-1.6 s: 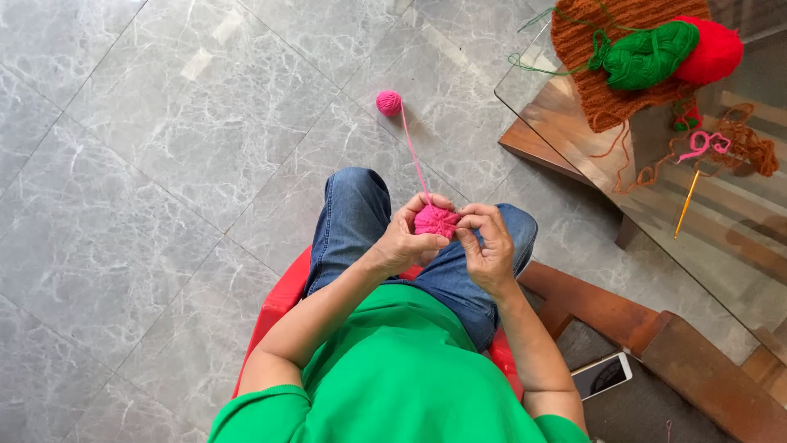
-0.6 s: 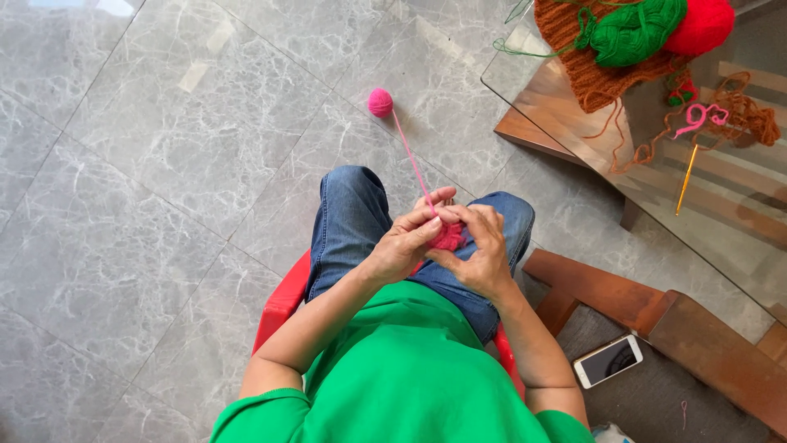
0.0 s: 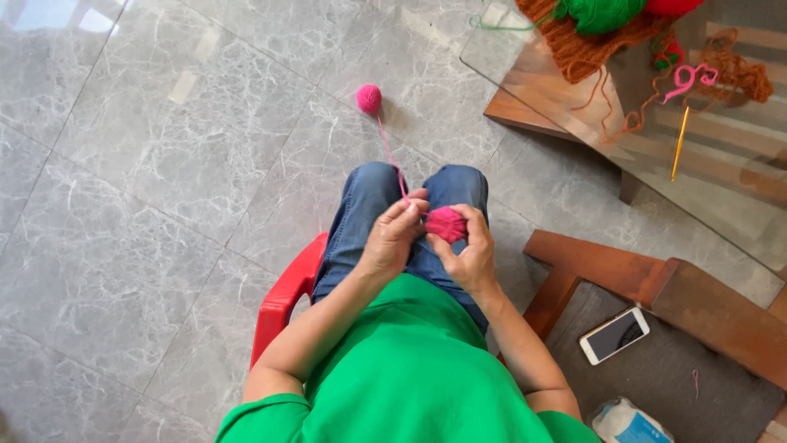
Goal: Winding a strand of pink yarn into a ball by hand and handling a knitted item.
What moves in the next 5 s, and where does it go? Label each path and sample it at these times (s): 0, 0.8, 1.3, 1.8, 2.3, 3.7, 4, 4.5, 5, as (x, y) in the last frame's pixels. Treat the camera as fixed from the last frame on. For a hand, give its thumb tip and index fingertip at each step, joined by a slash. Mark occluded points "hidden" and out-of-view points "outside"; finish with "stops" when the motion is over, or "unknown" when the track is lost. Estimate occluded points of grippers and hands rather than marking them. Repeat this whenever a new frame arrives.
pink crocheted ball: (445, 224) hidden hidden hidden (391, 219) (399, 270) (397, 257) (387, 326) (386, 255)
left hand: (417, 205)/(423, 201) (365, 192)/(369, 185) (385, 183)/(393, 178) (381, 177)/(390, 173) (416, 229)/(397, 189) (412, 258)/(427, 247) (399, 243)/(411, 239) (395, 313)/(405, 318) (384, 231)/(402, 227)
right hand: (427, 236)/(453, 206) (398, 233)/(383, 225) (396, 229)/(387, 230) (396, 225)/(388, 228) (403, 198)/(403, 192) (467, 176)/(460, 171) (463, 191)/(456, 186) (453, 223)/(441, 218) (481, 198)/(470, 198)

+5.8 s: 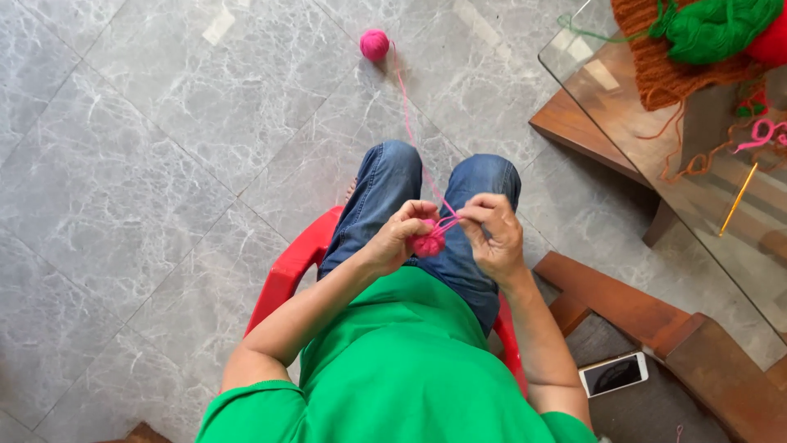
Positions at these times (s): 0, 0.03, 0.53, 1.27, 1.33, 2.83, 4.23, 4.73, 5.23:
pink crocheted ball: (428, 241) (429, 243) (440, 233) (457, 230) (460, 211) (463, 228) (433, 220) (428, 224) (466, 219)
left hand: (431, 227)/(432, 209) (431, 231)/(433, 214) (449, 237)/(444, 208) (475, 228)/(476, 223) (475, 226)/(478, 227) (485, 211)/(490, 198) (445, 243)/(447, 208) (445, 242)/(447, 209) (484, 237)/(472, 191)
right hand: (457, 218)/(456, 211) (459, 216)/(458, 208) (439, 242)/(458, 235) (486, 222)/(483, 224) (483, 223)/(482, 224) (484, 216)/(480, 223) (459, 233)/(463, 236) (446, 223)/(450, 208) (493, 212)/(500, 212)

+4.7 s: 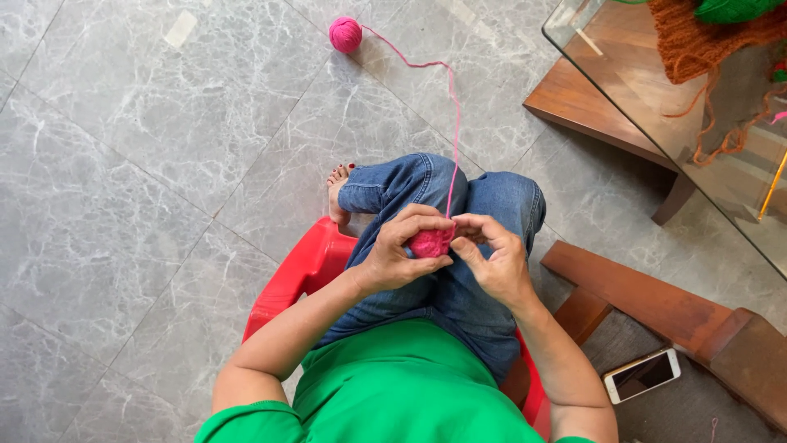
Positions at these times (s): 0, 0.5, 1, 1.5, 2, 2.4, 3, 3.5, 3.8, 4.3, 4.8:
pink crocheted ball: (430, 241) (472, 228) (466, 225) (469, 214) (493, 208) (493, 240) (481, 237) (476, 227) (486, 237) (487, 247) (486, 238)
left hand: (453, 261)/(451, 223) (495, 246)/(476, 195) (471, 244)/(488, 187) (477, 229)/(483, 177) (498, 236)/(515, 170) (490, 202)/(512, 224) (478, 190)/(499, 207) (491, 251)/(490, 195) (488, 276)/(487, 204) (484, 274)/(491, 222) (477, 249)/(494, 206)
right hand: (451, 237)/(454, 218) (503, 216)/(511, 216) (481, 223)/(483, 221) (484, 219)/(493, 218) (530, 207)/(564, 184) (462, 262)/(512, 211) (449, 261)/(488, 201) (471, 282)/(492, 206) (494, 248)/(493, 214) (493, 262)/(497, 223) (460, 255)/(495, 207)

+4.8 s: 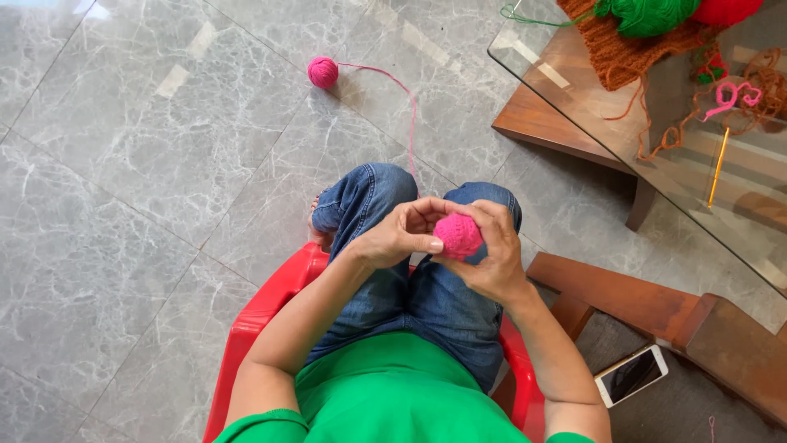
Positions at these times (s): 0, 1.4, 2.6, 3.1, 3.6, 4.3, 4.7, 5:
pink crocheted ball: (456, 236) (469, 248) (471, 252) (426, 234) (420, 224) (414, 250) (420, 245) (423, 245)
left hand: (448, 247)/(462, 208) (467, 253)/(470, 238) (461, 266)/(466, 210) (433, 263)/(428, 202) (411, 241)/(415, 187) (410, 263)/(417, 212) (431, 273)/(417, 205) (436, 270)/(421, 213)
right hand: (433, 255)/(460, 206) (441, 245)/(463, 220) (442, 259)/(467, 226) (424, 274)/(460, 204) (401, 259)/(431, 198) (425, 227)/(415, 222) (437, 225)/(416, 203) (444, 224)/(437, 222)

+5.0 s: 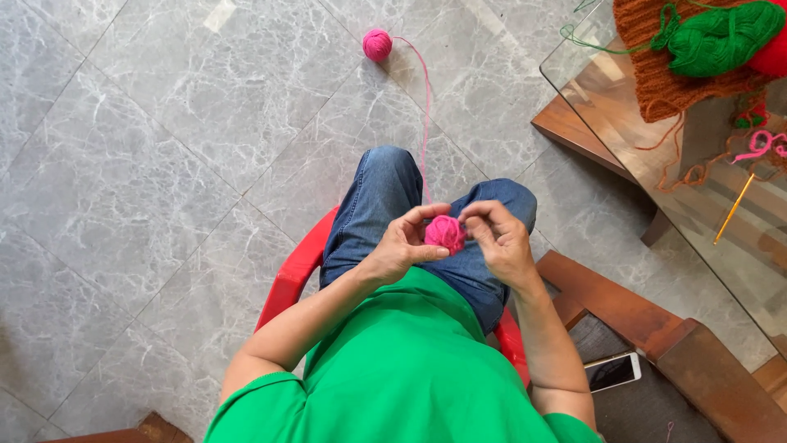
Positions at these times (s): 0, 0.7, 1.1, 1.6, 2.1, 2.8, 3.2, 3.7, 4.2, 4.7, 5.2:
pink crocheted ball: (444, 234) (440, 236) (435, 238) (431, 247) (422, 265) (427, 265) (426, 260) (402, 271) (284, 194) (352, 267) (457, 162)
left hand: (451, 257)/(446, 206) (453, 253)/(435, 205) (448, 250)/(438, 216) (441, 270)/(445, 230) (432, 286)/(441, 250) (446, 281)/(447, 268) (433, 240)/(445, 249) (426, 256)/(424, 275) (259, 154)/(266, 158) (362, 215)/(371, 234) (498, 150)/(470, 161)
right hand: (465, 221)/(460, 218) (472, 218)/(473, 215) (461, 228)/(465, 224) (448, 228)/(452, 224) (483, 213)/(488, 216) (528, 184)/(530, 184) (460, 224)/(451, 212) (434, 238)/(434, 239) (544, 200)/(526, 220) (589, 148)/(576, 156) (642, 115)/(624, 113)

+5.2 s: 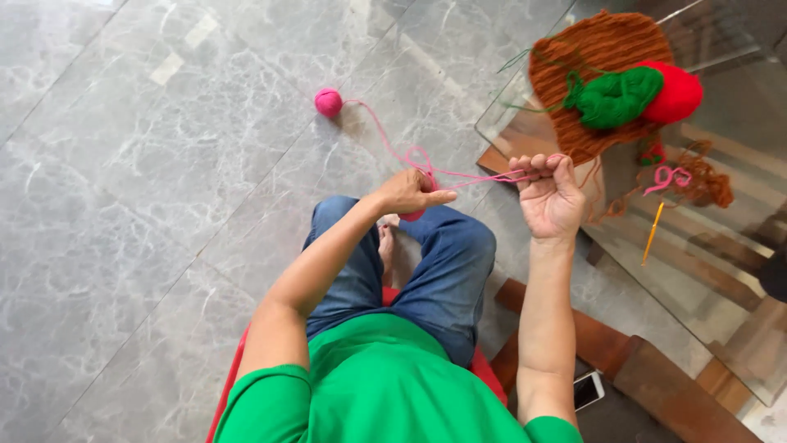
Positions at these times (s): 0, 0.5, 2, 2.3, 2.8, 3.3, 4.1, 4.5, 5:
pink crocheted ball: (413, 209) (424, 164) (363, 258) (360, 264) (374, 312) (374, 340) (369, 332) (497, 387) (390, 392)
left hand: (450, 196)/(426, 207) (419, 115)/(417, 153) (362, 208)/(367, 238) (350, 214)/(379, 219) (355, 276)/(402, 250) (399, 361)/(408, 304) (386, 344)/(395, 299) (391, 333)/(402, 301) (373, 398)/(424, 365)
right hand: (566, 161)/(551, 161) (525, 137)/(513, 145) (492, 141)/(492, 135) (487, 97)/(506, 52) (370, 295)/(381, 281) (411, 309)/(406, 309) (451, 332)/(445, 334) (458, 395)/(440, 368) (427, 385)/(408, 350)

